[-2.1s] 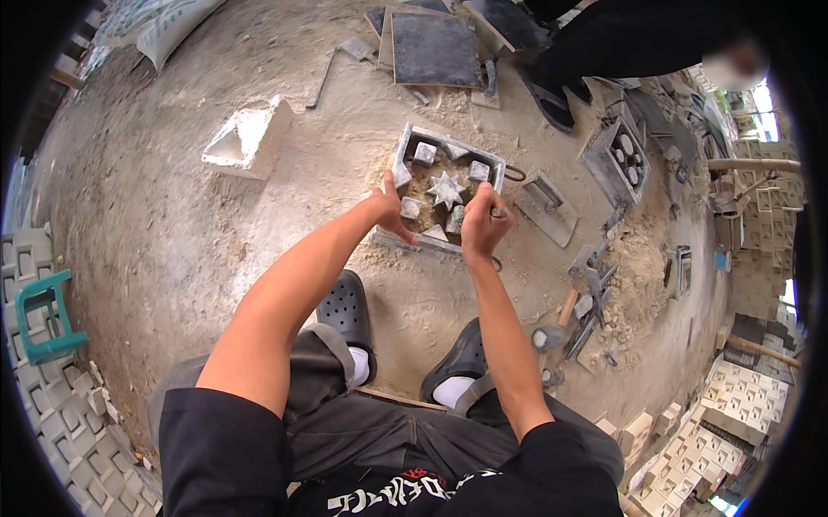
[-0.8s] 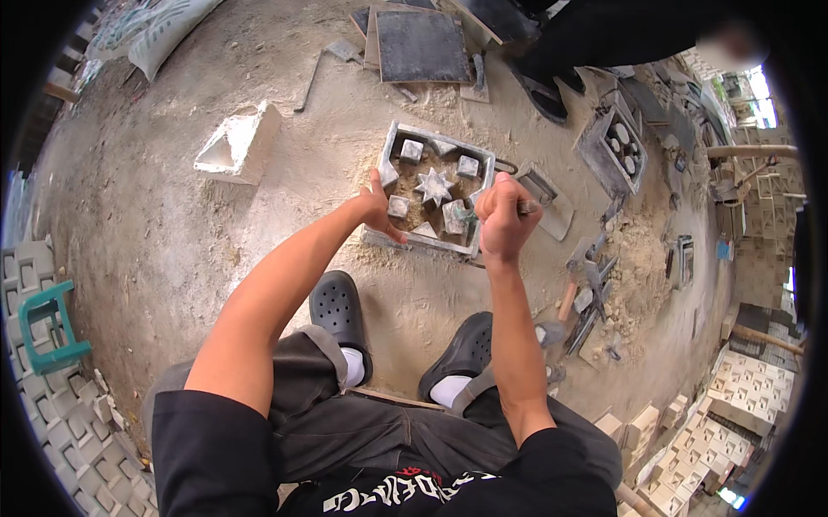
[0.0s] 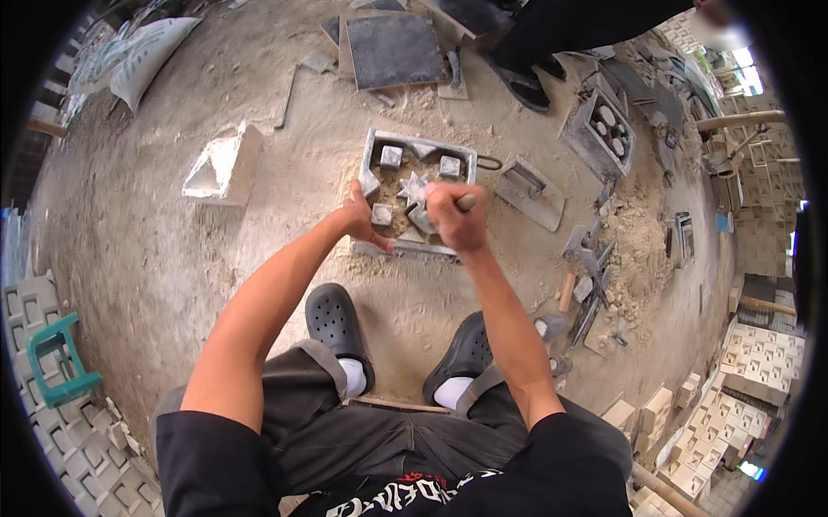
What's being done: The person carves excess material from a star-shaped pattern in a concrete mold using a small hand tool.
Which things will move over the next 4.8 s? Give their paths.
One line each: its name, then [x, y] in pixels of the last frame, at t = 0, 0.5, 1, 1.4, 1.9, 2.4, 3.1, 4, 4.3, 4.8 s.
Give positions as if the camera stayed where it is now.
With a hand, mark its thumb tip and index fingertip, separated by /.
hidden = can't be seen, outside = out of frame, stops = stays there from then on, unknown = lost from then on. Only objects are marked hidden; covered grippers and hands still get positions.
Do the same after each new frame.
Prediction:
metal tamping tool with green band: [431, 212] [440, 214] [426, 214] [428, 211] [422, 216] [432, 220] [430, 210] [446, 209] stops
right hand: [433, 186]/[442, 216] [442, 181]/[451, 210] [423, 192]/[437, 216] [433, 188]/[438, 212] [419, 193]/[433, 218] [431, 193]/[442, 219] [426, 184]/[440, 208] [466, 165]/[461, 190] [462, 172]/[460, 199] [459, 163]/[456, 188]

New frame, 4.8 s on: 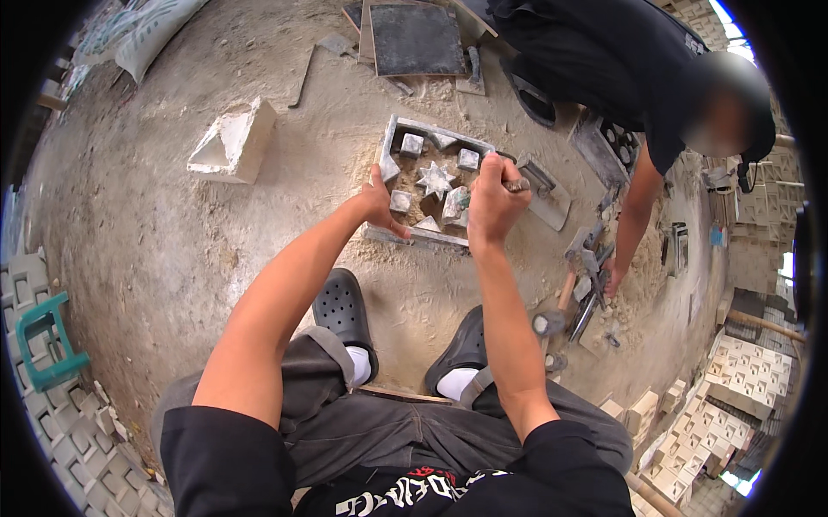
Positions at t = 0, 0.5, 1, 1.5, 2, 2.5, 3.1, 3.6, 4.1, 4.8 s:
metal tamping tool with green band: [470, 202] [452, 205] [453, 201] [465, 207] [477, 204] [453, 207] [449, 206] [450, 206] [444, 208] [451, 210]
left hand: [406, 240]/[369, 167] [407, 241]/[369, 168] [407, 239]/[369, 167] [405, 240]/[367, 167] [401, 238]/[365, 166] [403, 239]/[368, 165] [401, 239]/[364, 167] [403, 239]/[370, 166] [336, 232]/[334, 193] [379, 229]/[376, 182]
right hand: [483, 158]/[478, 182] [479, 166]/[472, 193] [465, 164]/[463, 189] [478, 169]/[477, 196] [505, 163]/[498, 202] [452, 171]/[455, 200] [456, 172]/[458, 200] [460, 170]/[458, 199] [449, 172]/[457, 202] [484, 161]/[475, 197]

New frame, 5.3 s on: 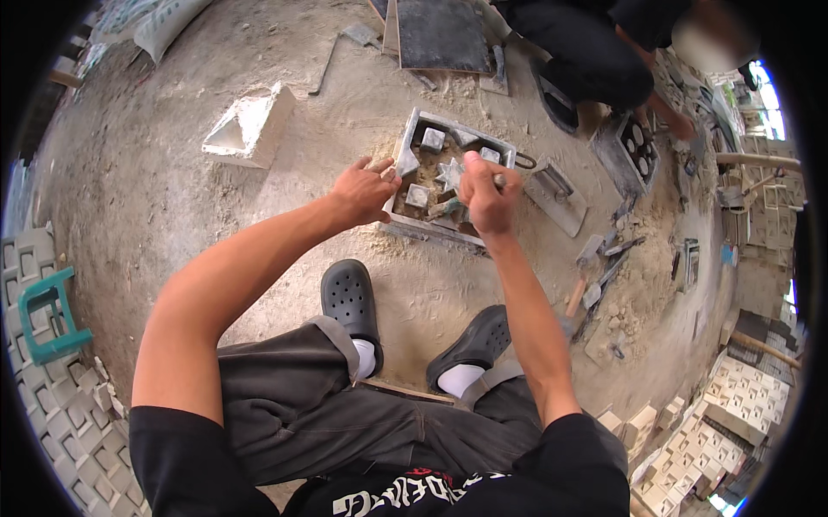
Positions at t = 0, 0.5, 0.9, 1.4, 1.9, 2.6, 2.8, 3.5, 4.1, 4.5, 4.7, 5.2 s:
right hand: [474, 155]/[480, 196] [465, 157]/[472, 197] [464, 160]/[468, 195] [462, 172]/[465, 203] [461, 171]/[464, 200] [466, 162]/[469, 195] [462, 162]/[467, 194] [481, 170]/[477, 200] [475, 166]/[477, 201] [457, 167]/[458, 199] [487, 150]/[478, 189] [442, 171]/[455, 204]

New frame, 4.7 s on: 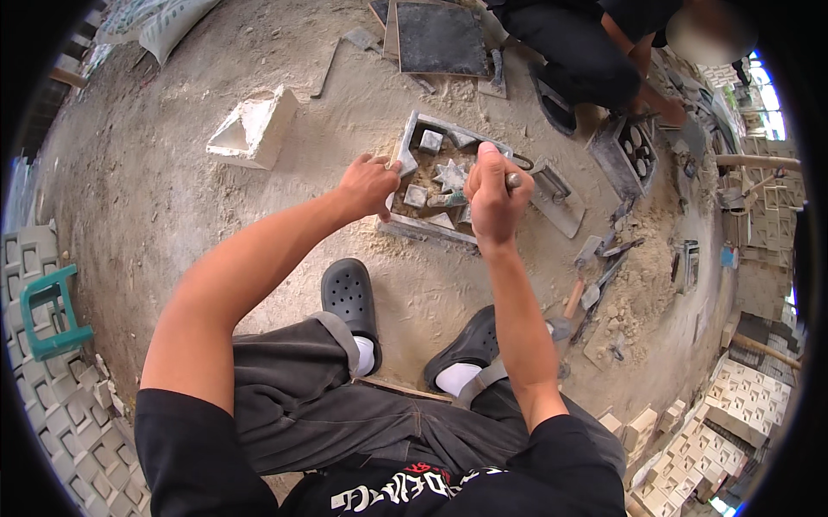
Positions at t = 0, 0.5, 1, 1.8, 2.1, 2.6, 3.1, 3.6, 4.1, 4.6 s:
metal tamping tool with green band: [458, 199] [435, 206] [441, 203] [428, 200] [434, 206] [446, 208] [427, 198] [447, 195] [439, 199] [453, 199]
left hand: [385, 222]/[393, 185] [383, 215]/[398, 181] [379, 213]/[400, 184] [368, 210]/[393, 194] [370, 200]/[397, 186] stops
right hand: [480, 152]/[472, 190] [439, 173]/[451, 206] [425, 179]/[434, 215] [408, 180]/[419, 206] [413, 182]/[422, 208] [423, 191]/[432, 214] [404, 188]/[418, 208] [424, 179]/[439, 204] [454, 173]/[463, 203] [462, 175]/[469, 205]

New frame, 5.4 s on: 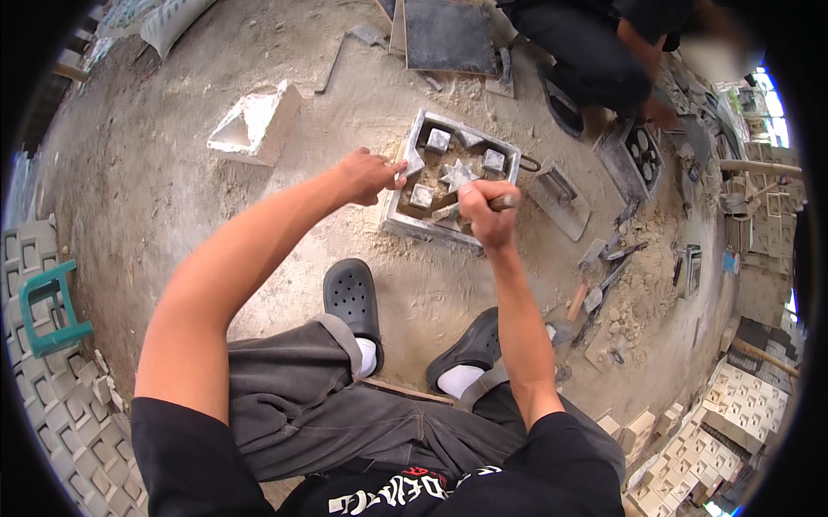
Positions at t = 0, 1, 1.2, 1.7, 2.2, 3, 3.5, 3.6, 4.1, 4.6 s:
right hand: [462, 188]/[475, 211] [449, 187]/[462, 207] [462, 179]/[476, 205] [450, 192]/[454, 214] [477, 185]/[478, 212] [469, 176]/[472, 207] [464, 181]/[466, 209] [478, 173]/[469, 195] [519, 153]/[501, 196] [503, 157]/[478, 186]

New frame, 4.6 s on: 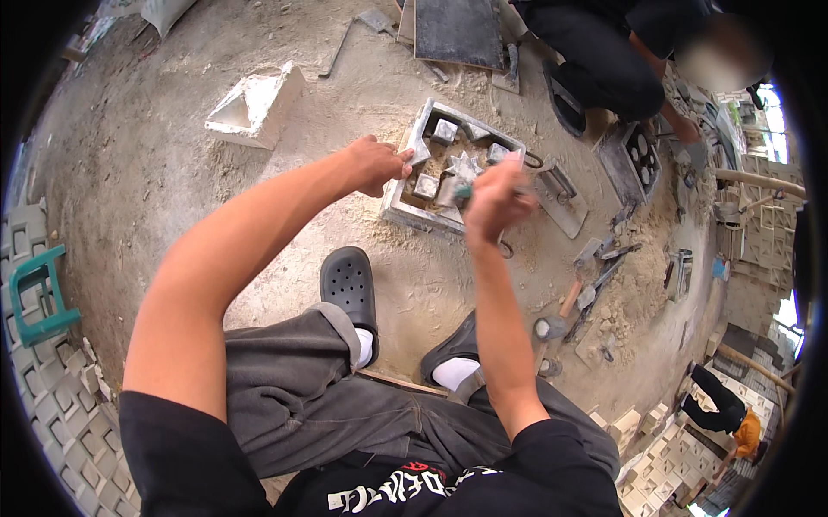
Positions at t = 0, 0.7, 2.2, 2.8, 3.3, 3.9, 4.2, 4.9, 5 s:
metal tamping tool with green band: [464, 193] [474, 184] [449, 187] [454, 174] [428, 164] [427, 162] [433, 174] [436, 183] [437, 195]
left hand: [373, 192]/[402, 170] [369, 194]/[398, 167] [375, 198]/[400, 170] [377, 181]/[407, 160] [386, 210]/[414, 157] stops
right hand: [510, 150]/[484, 177] [521, 152]/[489, 181] [474, 156]/[460, 184] [516, 127]/[488, 167] [469, 108]/[444, 144] [421, 136]/[411, 156] [432, 142]/[420, 163] [472, 143]/[463, 183] [460, 163]/[458, 201]

